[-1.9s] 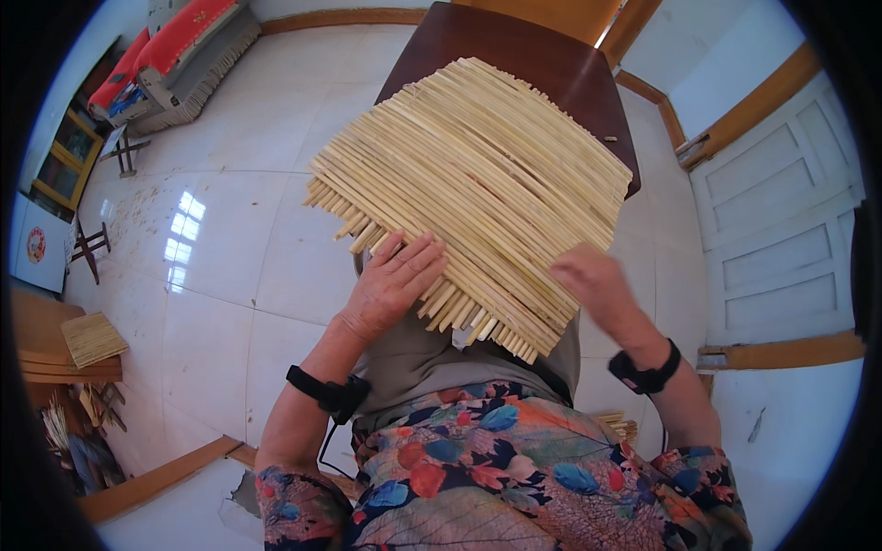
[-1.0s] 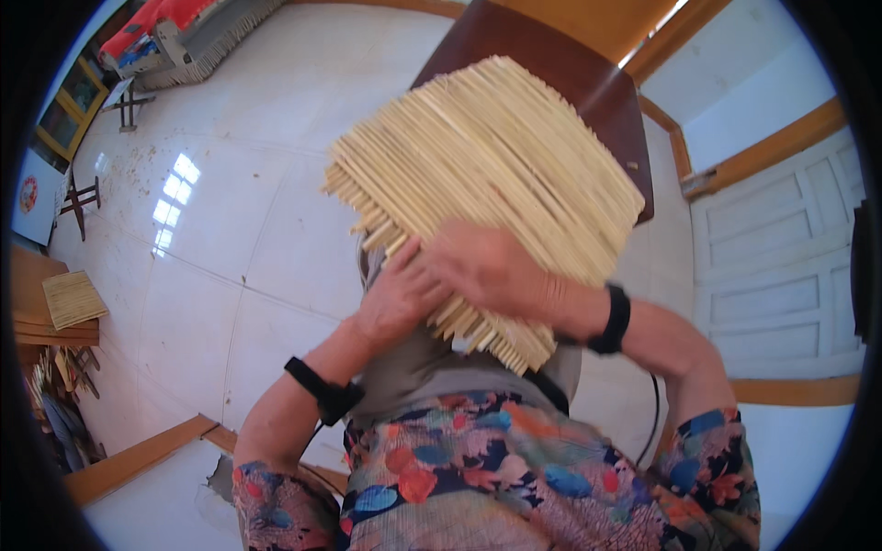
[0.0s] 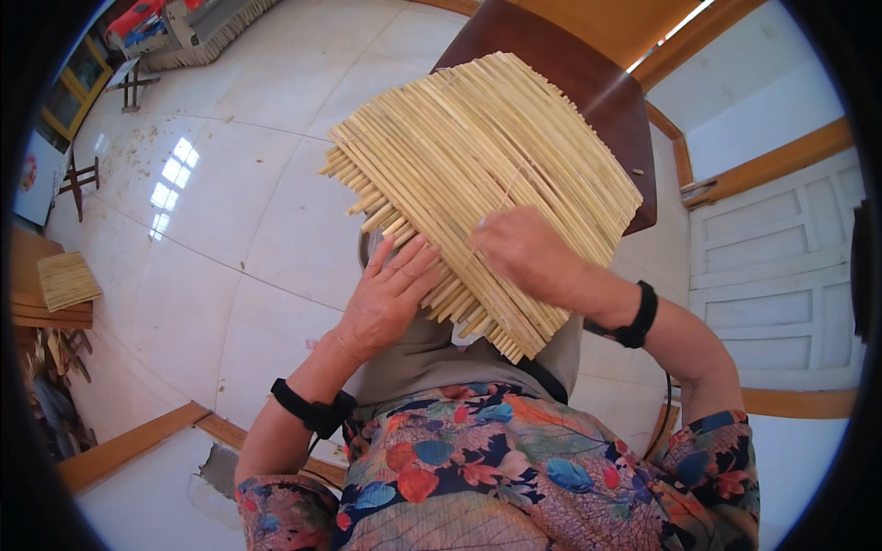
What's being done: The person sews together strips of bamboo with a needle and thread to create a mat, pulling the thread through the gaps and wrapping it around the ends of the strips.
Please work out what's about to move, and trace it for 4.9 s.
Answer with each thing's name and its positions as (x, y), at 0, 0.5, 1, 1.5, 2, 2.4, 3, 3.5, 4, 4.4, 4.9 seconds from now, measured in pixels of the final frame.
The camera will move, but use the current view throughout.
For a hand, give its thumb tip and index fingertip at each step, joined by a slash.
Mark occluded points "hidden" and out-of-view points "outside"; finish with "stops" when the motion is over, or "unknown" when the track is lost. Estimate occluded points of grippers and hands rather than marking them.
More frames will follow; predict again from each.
bamboo strip mat: (485, 190) (490, 186) (490, 182) (494, 178) (495, 174) (503, 183) (495, 180) (493, 179) (492, 183) (486, 185) (479, 185)
sewing needle: (469, 210) (463, 257) (462, 253) hidden hidden hidden hidden hidden hidden hidden (592, 155)
thin white thread: (502, 201) (505, 211) (499, 220) (492, 231) (484, 244) (518, 255) (502, 264) (496, 273) (515, 269) (529, 243) (520, 213)
left hand: (413, 292)/(434, 267) (443, 293)/(454, 255) (454, 306)/(461, 248) (459, 311)/(455, 264) (428, 301)/(423, 259) (408, 285)/(416, 286) (433, 257)/(436, 258) (438, 259)/(436, 259) (427, 267)/(435, 262) (435, 285)/(437, 267) (430, 285)/(435, 274)
right hand: (495, 251)/(484, 236) (475, 283)/(479, 272) (470, 261)/(474, 263) (446, 248)/(444, 268) (510, 226)/(514, 240) (578, 238)/(580, 244) (555, 269)/(559, 270) (521, 296)/(527, 290) (578, 259)/(575, 265) (614, 211)/(617, 211) (602, 141)/(592, 143)

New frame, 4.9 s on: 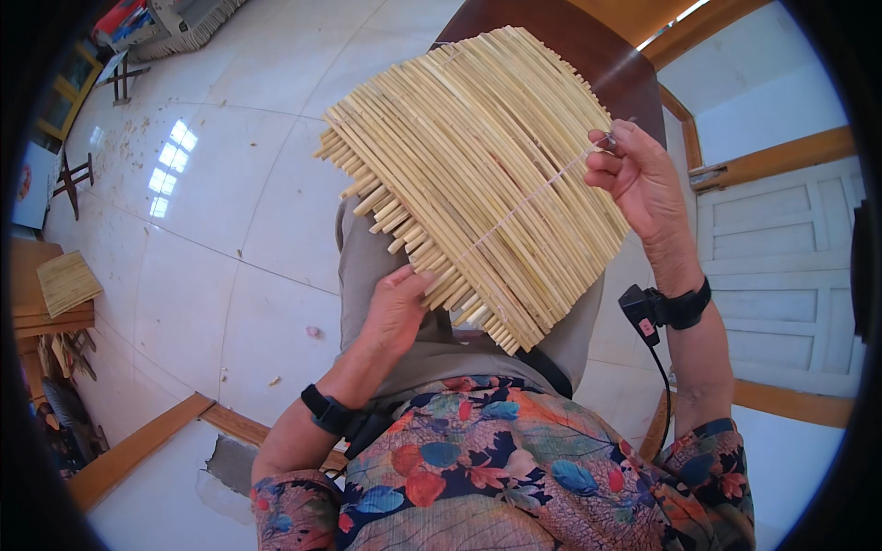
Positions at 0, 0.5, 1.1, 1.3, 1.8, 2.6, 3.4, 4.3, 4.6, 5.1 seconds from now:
bamboo strip mat: (482, 171) (480, 174) (470, 196) (517, 159) (662, 237) (511, 314) (487, 245) (461, 316) (460, 269) (461, 251)
sewing needle: (606, 141) (484, 244) (488, 243) (567, 224) hidden hidden hidden (454, 331) (413, 339) (400, 354)
thin white thread: (526, 200) (474, 230) (479, 229) (555, 204) (550, 224) (532, 291) (514, 164) (459, 350) (449, 365) (454, 389)
left hand: (431, 273)/(436, 261) (414, 284)/(438, 264) (418, 290)/(430, 272) (495, 284)/(496, 253) (682, 250)/(736, 237) (567, 330)/(589, 223) (524, 185)/(514, 111) (365, 353)/(390, 332) (362, 355)/(382, 336) (361, 358)/(373, 344)
right hand: (618, 125)/(606, 127) (495, 251)/(494, 247) (506, 257)/(504, 250) (588, 245)/(582, 240) (753, 281)/(741, 271) (699, 322)/(667, 308) (707, 148)/(696, 150) (459, 339)/(454, 333) (425, 341)/(414, 338) (424, 359)/(402, 355)

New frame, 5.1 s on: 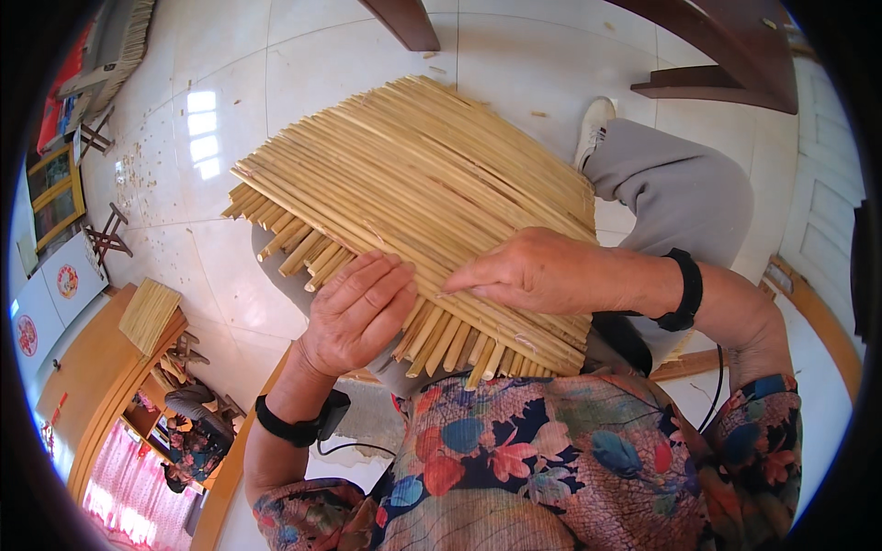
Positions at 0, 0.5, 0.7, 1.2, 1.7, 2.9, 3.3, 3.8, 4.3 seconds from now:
bamboo strip mat: (427, 214) (420, 214) (416, 213) (410, 212) (399, 212) (388, 209) (397, 210) stops
right hand: (477, 295)/(450, 290) (486, 293)/(453, 291) (487, 293)/(457, 290) (492, 298)/(466, 294) (484, 282)/(469, 284) (483, 280)/(478, 273) (481, 278)/(480, 273) (489, 268)/(480, 265) (491, 270)/(484, 265)

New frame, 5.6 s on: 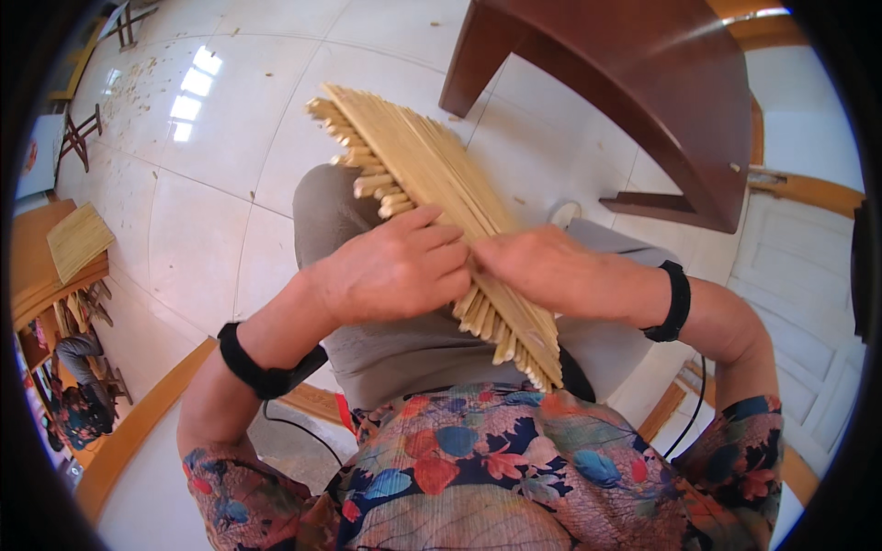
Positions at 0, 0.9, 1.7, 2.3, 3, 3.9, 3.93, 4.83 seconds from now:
bamboo strip mat: (441, 204) (574, 229) (544, 300) (536, 278) (519, 293) (520, 289) (530, 280) (483, 299)
thin white thread: hidden (631, 226) (633, 306) hidden hidden hidden hidden hidden
left hand: (442, 284)/(446, 271) (733, 297)/(700, 213) (665, 334)/(718, 291) (611, 373)/(598, 339) (595, 380)/(578, 350) (502, 349)/(505, 350) (505, 348)/(506, 349) (516, 368)/(506, 373)
right hand: (500, 270)/(494, 259) (680, 248)/(673, 210) (655, 306)/(647, 272) (618, 322)/(610, 314) (602, 344)/(608, 326) (562, 333)/(563, 322) (565, 332)/(565, 322) (568, 356)/(574, 341)

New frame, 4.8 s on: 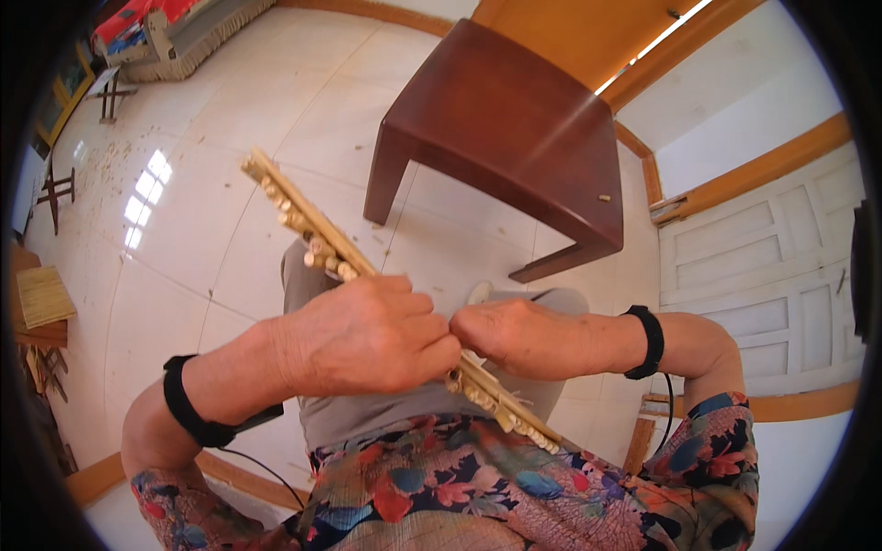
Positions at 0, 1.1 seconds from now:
bamboo strip mat: (393, 310) (430, 257)
left hand: (425, 356)/(414, 352) (418, 251)/(409, 224)
right hand: (469, 351)/(471, 340) (577, 204)/(571, 194)

